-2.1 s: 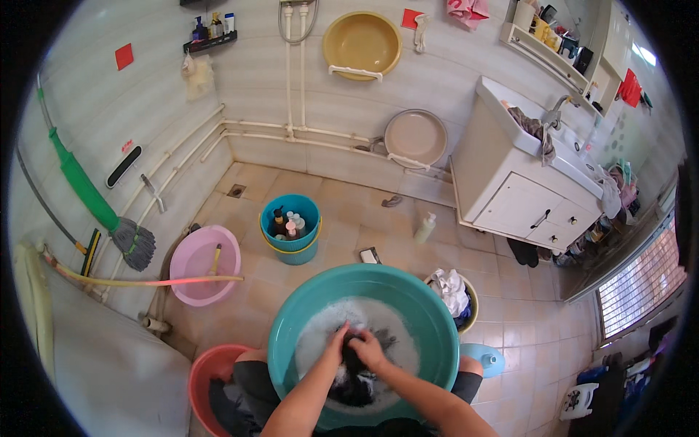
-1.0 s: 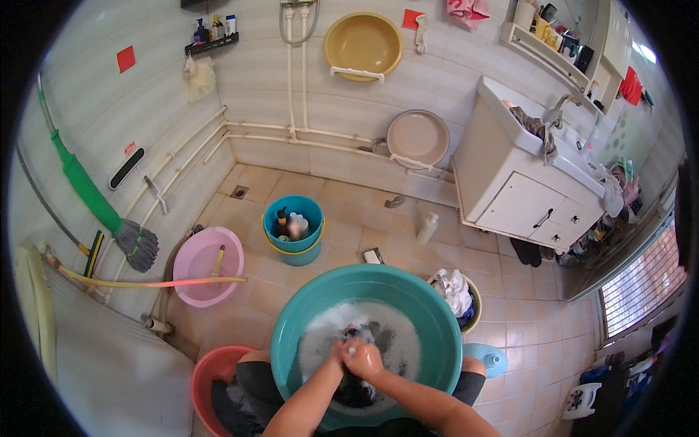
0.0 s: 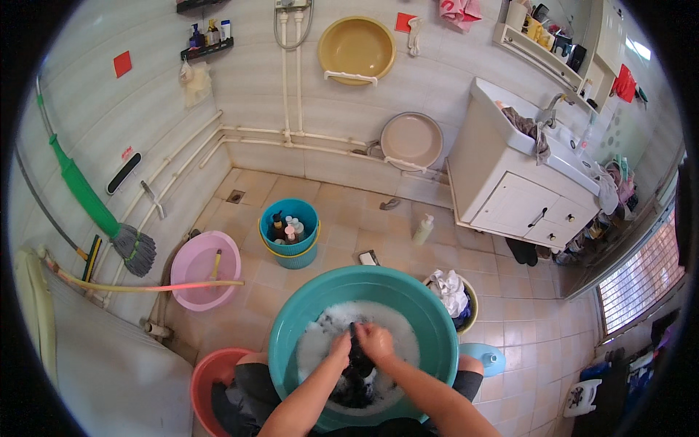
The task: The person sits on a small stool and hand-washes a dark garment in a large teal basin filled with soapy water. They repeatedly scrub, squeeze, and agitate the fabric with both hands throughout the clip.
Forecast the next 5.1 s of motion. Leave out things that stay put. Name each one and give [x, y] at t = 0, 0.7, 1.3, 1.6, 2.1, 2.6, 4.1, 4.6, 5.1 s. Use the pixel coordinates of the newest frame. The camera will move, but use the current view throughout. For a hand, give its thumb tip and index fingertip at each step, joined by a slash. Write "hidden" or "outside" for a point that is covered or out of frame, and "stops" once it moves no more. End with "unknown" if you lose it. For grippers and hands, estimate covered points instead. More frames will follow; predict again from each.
dark printed garment: [356, 368] [358, 353] [357, 347] [357, 338] [352, 345] [361, 359] [364, 358] [363, 356] [352, 353]
left hand: [345, 326]/[352, 333] [339, 334]/[338, 341] [322, 322]/[318, 320] [329, 318]/[323, 318] [342, 326]/[340, 329] [354, 323]/[351, 328] [352, 329]/[341, 331] [358, 324]/[357, 329] [355, 330]/[349, 333]
right hand: [356, 328]/[364, 333] [361, 351]/[372, 351] [402, 361]/[409, 349] [377, 322]/[389, 310] [356, 334]/[365, 325] [368, 321]/[373, 324] [374, 333]/[382, 331] [373, 323]/[375, 328] [356, 337]/[362, 334]

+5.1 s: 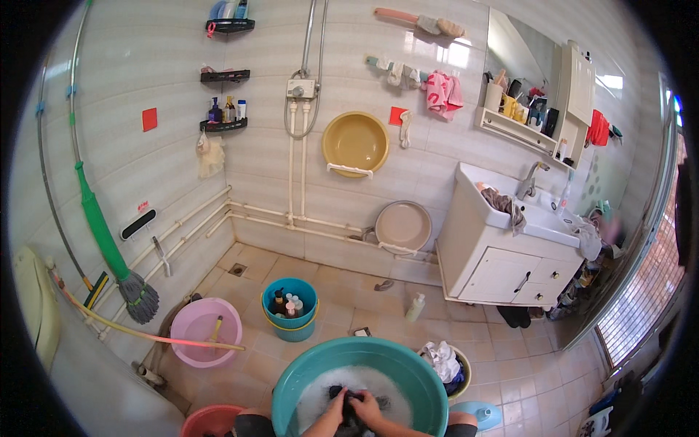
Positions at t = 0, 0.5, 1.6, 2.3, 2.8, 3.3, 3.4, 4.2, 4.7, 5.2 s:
dark printed garment: [349, 414] [359, 411] [359, 411] [352, 403] [351, 415] [351, 401] [352, 400] [361, 400] [364, 420] [353, 410]
left hand: [353, 394]/[346, 399] [348, 389]/[337, 397] [332, 398]/[321, 387] [330, 402]/[324, 398] [337, 394]/[343, 396] [334, 410]/[330, 390] [332, 418]/[329, 396] [331, 382]/[337, 383] [351, 385]/[359, 389] [344, 387]/[352, 392]
right hand: [354, 398]/[359, 396] [369, 394]/[376, 394] [399, 401]/[411, 401] [375, 402]/[371, 392] [340, 404]/[345, 406] [355, 413]/[365, 409] [356, 416]/[364, 411] [390, 388]/[387, 387] [361, 383]/[362, 390] [345, 399]/[346, 404]

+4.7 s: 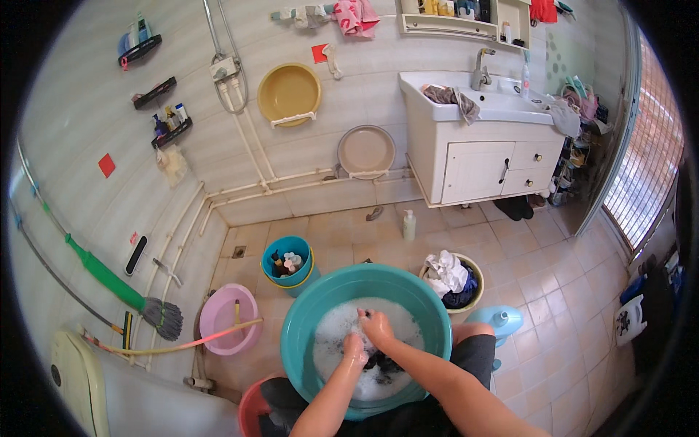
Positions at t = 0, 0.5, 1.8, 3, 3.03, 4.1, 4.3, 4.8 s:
dark printed garment: [374, 352] [357, 345] [372, 353] [366, 340] [367, 337] [352, 336] [355, 346] [354, 339]
left hand: [351, 321]/[362, 322] [344, 324]/[354, 327] [342, 323]/[358, 322] [342, 321]/[350, 325] [340, 321]/[345, 323] [310, 324]/[318, 323] [336, 318]/[353, 321] [342, 327]/[351, 328]
right hand: [355, 315]/[360, 322] [340, 335]/[348, 341] [347, 327]/[357, 326] [377, 306]/[387, 307] [382, 306]/[393, 306] [381, 316]/[380, 313] [354, 332]/[356, 320] [341, 346]/[348, 345]

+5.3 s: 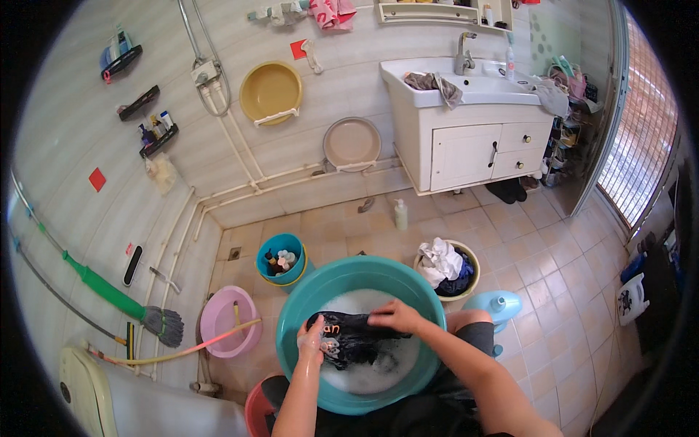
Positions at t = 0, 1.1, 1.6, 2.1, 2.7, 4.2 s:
dark printed garment: [351, 336] [364, 345] [367, 337] [345, 339] [361, 339] [362, 348]
left hand: [321, 317]/[318, 316] [342, 320]/[352, 320] [359, 333]/[354, 335] [333, 324]/[345, 325] [350, 350]/[328, 319] [335, 317]/[350, 320]
right hand: [375, 320]/[377, 310] [345, 322]/[355, 327] [361, 301]/[370, 303] [374, 351]/[376, 335] [365, 324]/[362, 310] [325, 353]/[333, 349]

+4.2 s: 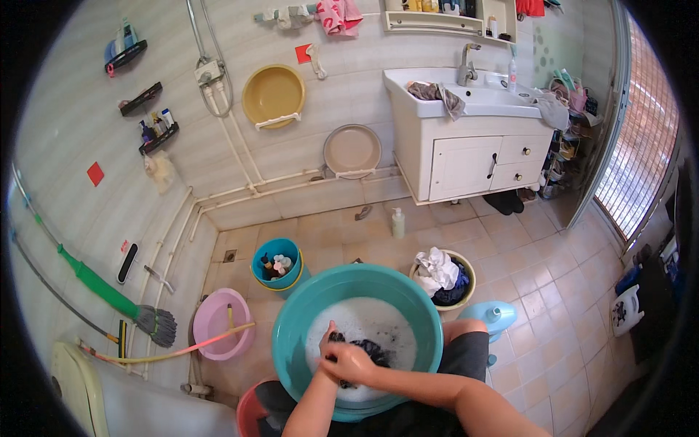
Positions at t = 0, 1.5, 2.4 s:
right hand: [321, 360]/[330, 356] [352, 324]/[351, 323] [351, 332]/[351, 323]

